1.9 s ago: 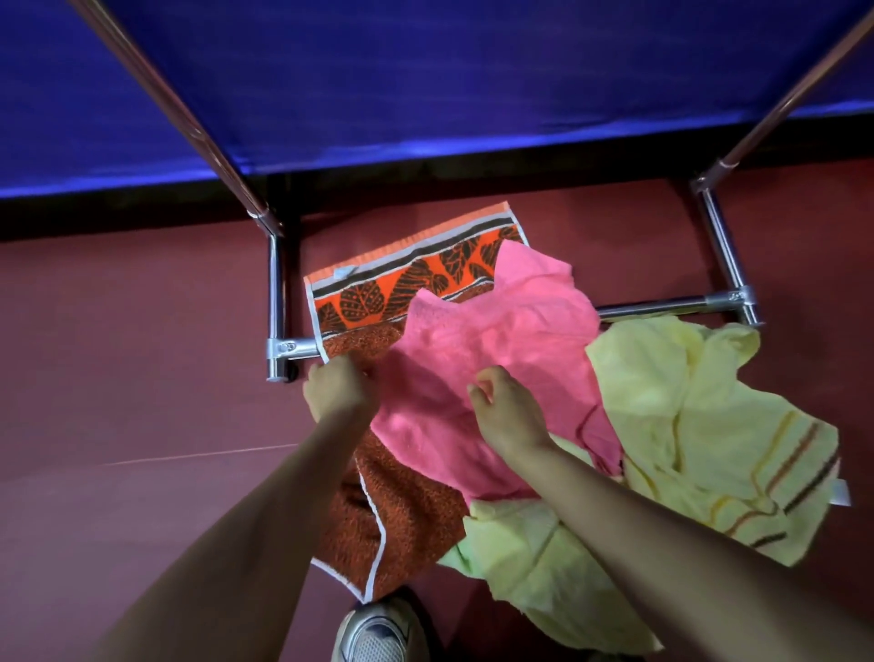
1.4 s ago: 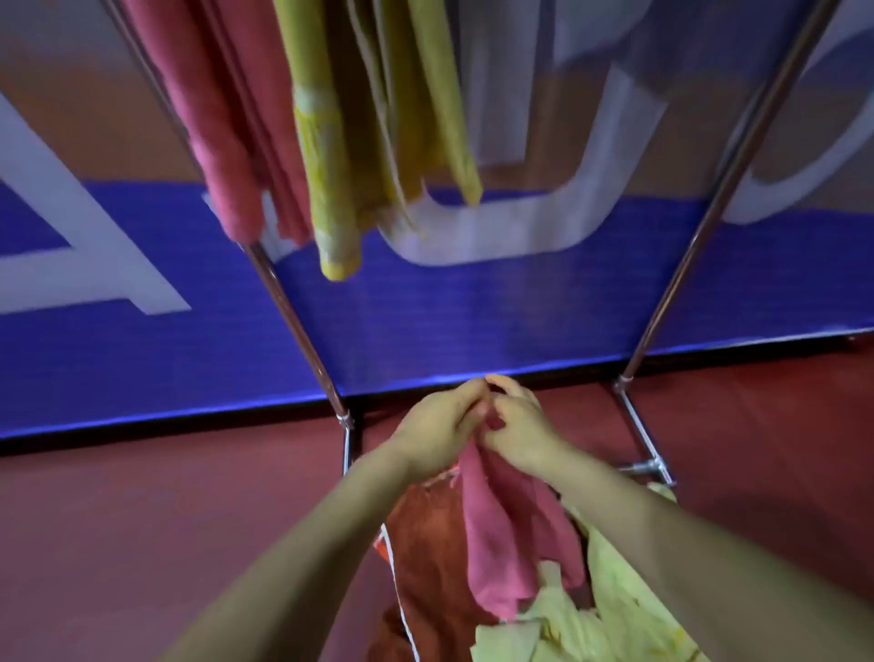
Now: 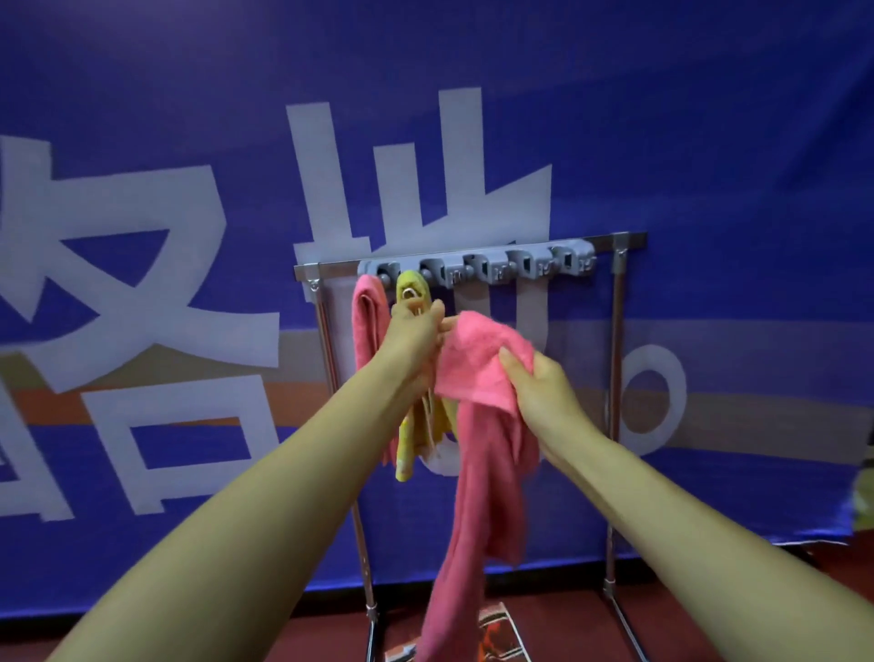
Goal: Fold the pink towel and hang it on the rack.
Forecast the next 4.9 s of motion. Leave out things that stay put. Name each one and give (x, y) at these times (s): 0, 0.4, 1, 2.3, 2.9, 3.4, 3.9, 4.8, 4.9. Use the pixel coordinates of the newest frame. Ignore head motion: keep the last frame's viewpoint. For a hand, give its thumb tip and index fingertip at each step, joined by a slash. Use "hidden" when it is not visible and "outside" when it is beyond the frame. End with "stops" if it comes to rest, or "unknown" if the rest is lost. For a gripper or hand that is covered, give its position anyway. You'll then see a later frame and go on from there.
pink towel: (481, 464) (474, 490) (506, 498) (473, 466) (445, 452) (480, 487) (492, 492) (490, 451) (496, 458)
left hand: (440, 310)/(447, 305) (440, 381)/(474, 322) (464, 284)/(437, 320) (355, 227)/(360, 244) (317, 258)/(324, 286) (395, 346)/(396, 352) (473, 360)/(479, 351) (460, 367)/(439, 372) (439, 355)/(422, 360)
right hand: (500, 351)/(487, 346) (489, 325)/(464, 332) (455, 377)/(453, 373) (533, 405)/(534, 384) (589, 347)/(592, 365) (512, 340)/(518, 348) (472, 333)/(467, 342) (518, 291)/(499, 292) (535, 292)/(516, 295)

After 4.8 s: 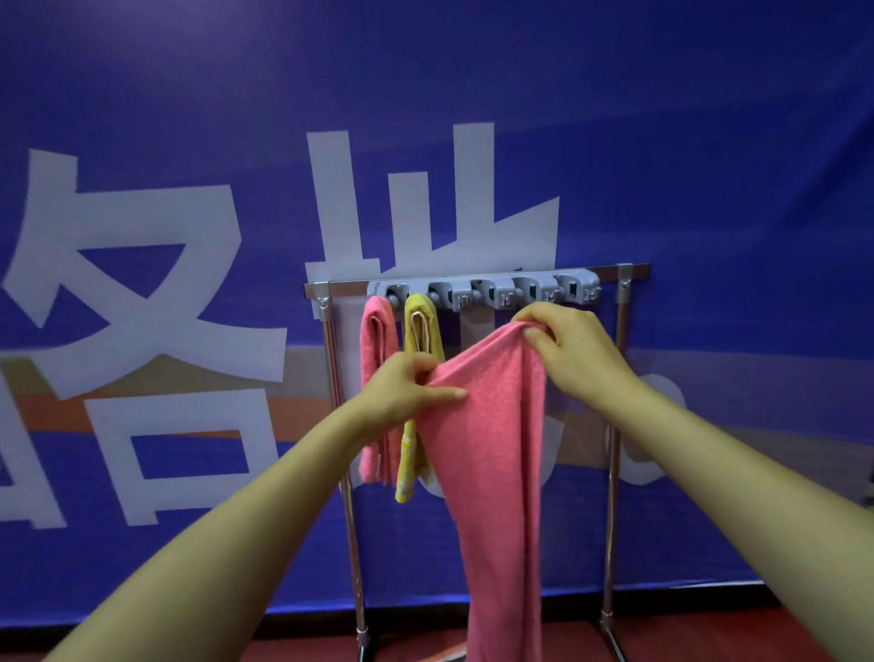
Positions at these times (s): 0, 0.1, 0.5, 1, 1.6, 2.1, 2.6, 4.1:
pink towel: (494, 478) (500, 486) (503, 489) (482, 496) (497, 493) (492, 501) (504, 485) (449, 452)
left hand: (468, 393)/(447, 397) (447, 380)/(431, 385) (439, 326)/(436, 329) (422, 328)/(416, 340) (446, 355)/(462, 353) (485, 338)/(500, 349) (484, 330)/(459, 309) (506, 354)/(518, 369)
right hand: (527, 322)/(508, 321) (543, 323)/(524, 324) (565, 315)/(553, 311) (538, 324)/(532, 329) (507, 328)/(509, 335) (487, 320)/(493, 332) (498, 316)/(495, 319) (596, 494)/(612, 510)

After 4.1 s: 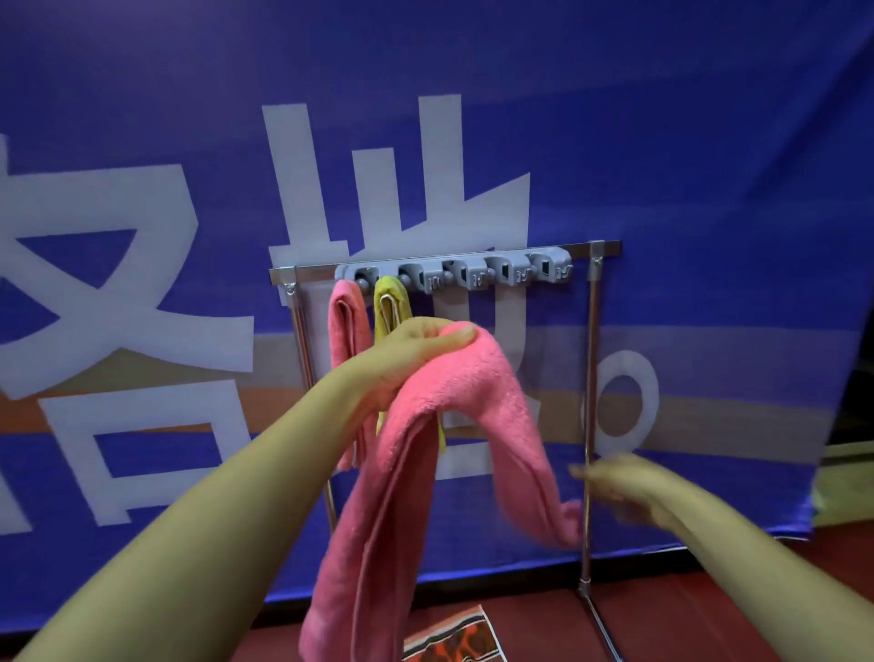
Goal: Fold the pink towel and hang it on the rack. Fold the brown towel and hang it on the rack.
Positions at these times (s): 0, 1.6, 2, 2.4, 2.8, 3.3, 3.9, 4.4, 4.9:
pink towel: (417, 437) (438, 231) (442, 284) (433, 300) (425, 317) stops
brown towel with orange leaf border: (453, 640) (453, 640) (453, 640) (453, 640) (453, 640) (453, 640) (453, 640) outside (421, 652)
left hand: (473, 335)/(484, 350) (435, 266)/(443, 278) unknown
right hand: (568, 471)/(582, 485) (457, 262)/(442, 273) (443, 270)/(433, 279) unknown

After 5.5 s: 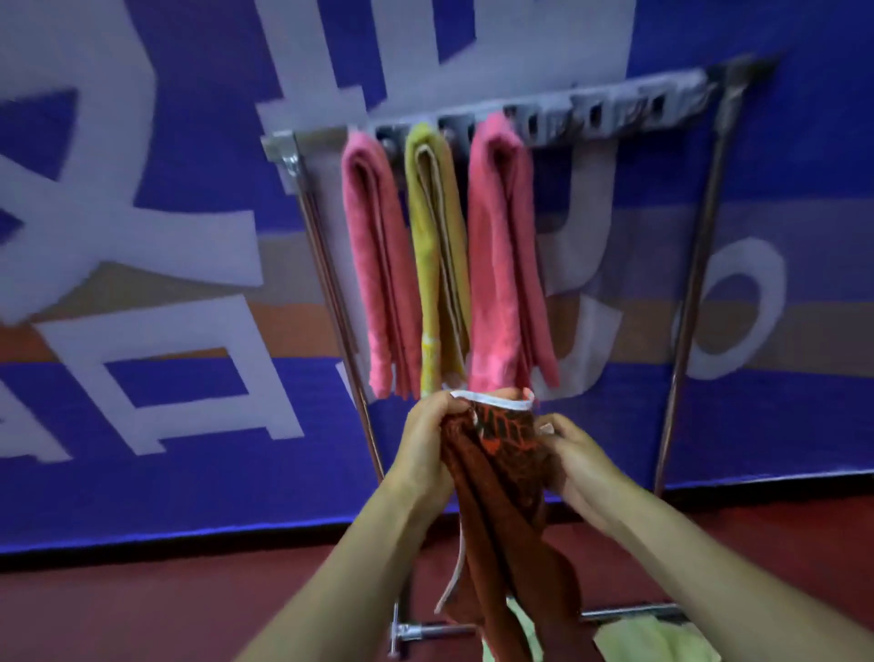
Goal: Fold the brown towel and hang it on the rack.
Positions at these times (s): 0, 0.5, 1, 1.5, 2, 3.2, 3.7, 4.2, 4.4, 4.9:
brown towel with orange leaf border: (503, 519) (522, 466) (561, 467) (548, 425) (465, 403) (561, 466) (541, 460) (565, 411) (583, 400) (564, 382)
left hand: (473, 407)/(515, 401) (440, 309)/(437, 302) (485, 174)/(478, 219) (359, 13)/(370, 52) (225, 67)/(220, 115) (543, 169)/(570, 166) (537, 51)/(571, 156) (515, 251)/(494, 202) (486, 252)/(476, 170) (435, 28)/(425, 44)
right hand: (527, 432)/(529, 435) (555, 242)/(535, 246) (455, 209)/(493, 231) (591, 278)/(609, 283) (682, 258)/(701, 280) (553, 136)/(536, 156) (559, 131)/(541, 138) (605, 84)/(576, 78) (646, 69)/(625, 55) (707, 33)/(683, 40)

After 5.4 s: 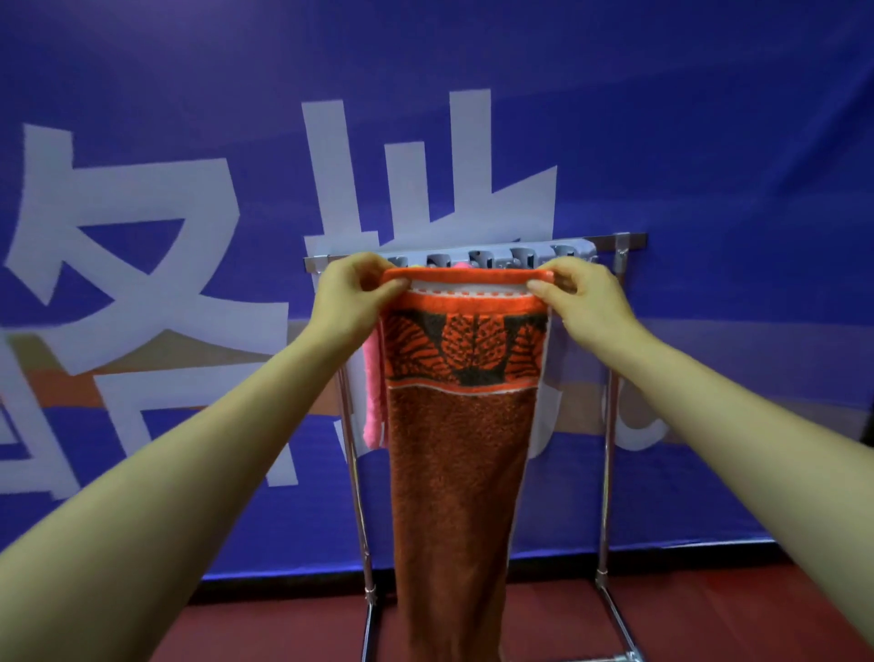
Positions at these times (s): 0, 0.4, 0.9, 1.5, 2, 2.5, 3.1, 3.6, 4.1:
brown towel with orange leaf border: (457, 457) (502, 469) (513, 469) (521, 456) (497, 449) (508, 425) (541, 393) (459, 415) (443, 493)
left hand: (402, 282)/(401, 280) (428, 307)/(399, 314) (456, 348)/(495, 317) (488, 328)/(476, 331) (511, 285)/(482, 300) (516, 328)/(509, 295) (528, 461)/(530, 446) (468, 337)/(476, 363) (506, 344)/(504, 365)
right hand: (528, 283)/(527, 283) (529, 284)/(537, 291) (525, 280)/(537, 291) (517, 273)/(528, 285) (524, 268)/(508, 273) (516, 226)/(515, 220) (646, 166)/(638, 167) (662, 387)/(669, 396) (484, 333)/(467, 347)

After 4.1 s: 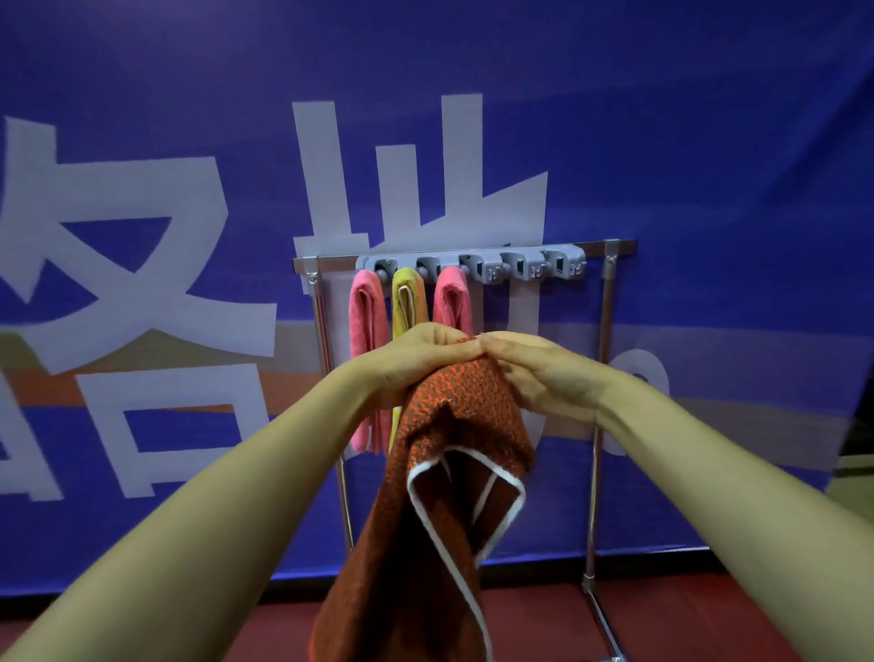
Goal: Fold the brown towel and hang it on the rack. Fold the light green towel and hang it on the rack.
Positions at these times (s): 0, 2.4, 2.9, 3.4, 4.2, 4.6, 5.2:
brown towel with orange leaf border: (430, 498) hidden (495, 384) (495, 384) hidden hidden hidden
light green towel: outside outside outside outside outside outside (464, 643)

